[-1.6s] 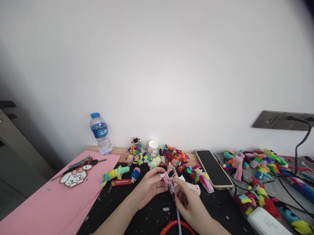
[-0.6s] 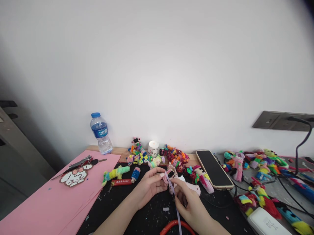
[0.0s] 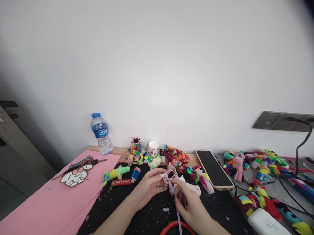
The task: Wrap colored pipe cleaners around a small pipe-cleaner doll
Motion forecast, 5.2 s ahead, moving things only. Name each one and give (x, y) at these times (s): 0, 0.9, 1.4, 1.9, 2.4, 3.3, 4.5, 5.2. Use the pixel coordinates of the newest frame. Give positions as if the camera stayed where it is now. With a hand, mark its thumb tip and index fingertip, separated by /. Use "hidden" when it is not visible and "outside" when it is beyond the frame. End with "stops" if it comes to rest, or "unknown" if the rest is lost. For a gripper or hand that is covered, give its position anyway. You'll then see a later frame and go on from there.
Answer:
small pipe-cleaner doll with long lilac pipe cleaner: (167, 178) (167, 179) (164, 173) (162, 169) (160, 168) (158, 166) (161, 169) (161, 169)
left hand: (164, 175)/(166, 172) (167, 177)/(168, 175) (163, 173)/(164, 170) (161, 169)/(161, 165) (159, 168)/(159, 163) (156, 167)/(157, 164) (160, 169)/(160, 164) (159, 169)/(159, 163)
right hand: (178, 198)/(170, 181) (177, 200)/(169, 182) (184, 192)/(176, 178) (184, 191)/(178, 175) (183, 186)/(180, 178) (179, 188)/(177, 190) (179, 188)/(181, 194) (180, 188)/(182, 194)

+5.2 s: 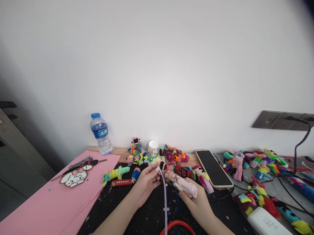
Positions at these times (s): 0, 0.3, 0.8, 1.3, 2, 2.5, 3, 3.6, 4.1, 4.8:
pale pink hot glue gun: (183, 184) (183, 184) (183, 183) (183, 182) (177, 183) (173, 192) (169, 185) (171, 187) (169, 191) (177, 181)
left hand: (159, 168)/(159, 163) (158, 168)/(159, 163) (158, 168)/(159, 163) (158, 168)/(159, 163) (156, 166)/(157, 161) (158, 168)/(159, 163) (157, 165)/(157, 162) (160, 168)/(161, 165) (153, 165)/(152, 165) (154, 166)/(154, 165)
right hand: (180, 188)/(182, 193) (180, 188)/(182, 193) (180, 187)/(181, 191) (180, 188)/(181, 190) (183, 191)/(177, 179) (185, 198)/(174, 182) (168, 192)/(163, 189) (168, 200)/(166, 201) (177, 184)/(173, 181) (184, 173)/(180, 166)

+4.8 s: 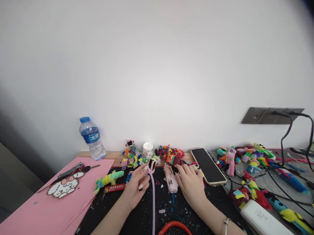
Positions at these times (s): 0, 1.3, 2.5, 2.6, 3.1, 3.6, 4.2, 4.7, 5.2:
small pipe-cleaner doll with long lilac pipe cleaner: (151, 168) (159, 176) (161, 176) (160, 176) (162, 176) stops
left hand: (149, 168)/(148, 167) (157, 173)/(157, 172) (157, 173)/(159, 171) (157, 174)/(159, 171) (158, 173)/(158, 171) (157, 175)/(159, 173) stops
right hand: (179, 173)/(175, 166) (173, 186)/(171, 195) (172, 186)/(172, 196) (172, 187)/(172, 196) (171, 188)/(171, 197) (171, 189)/(172, 198) stops

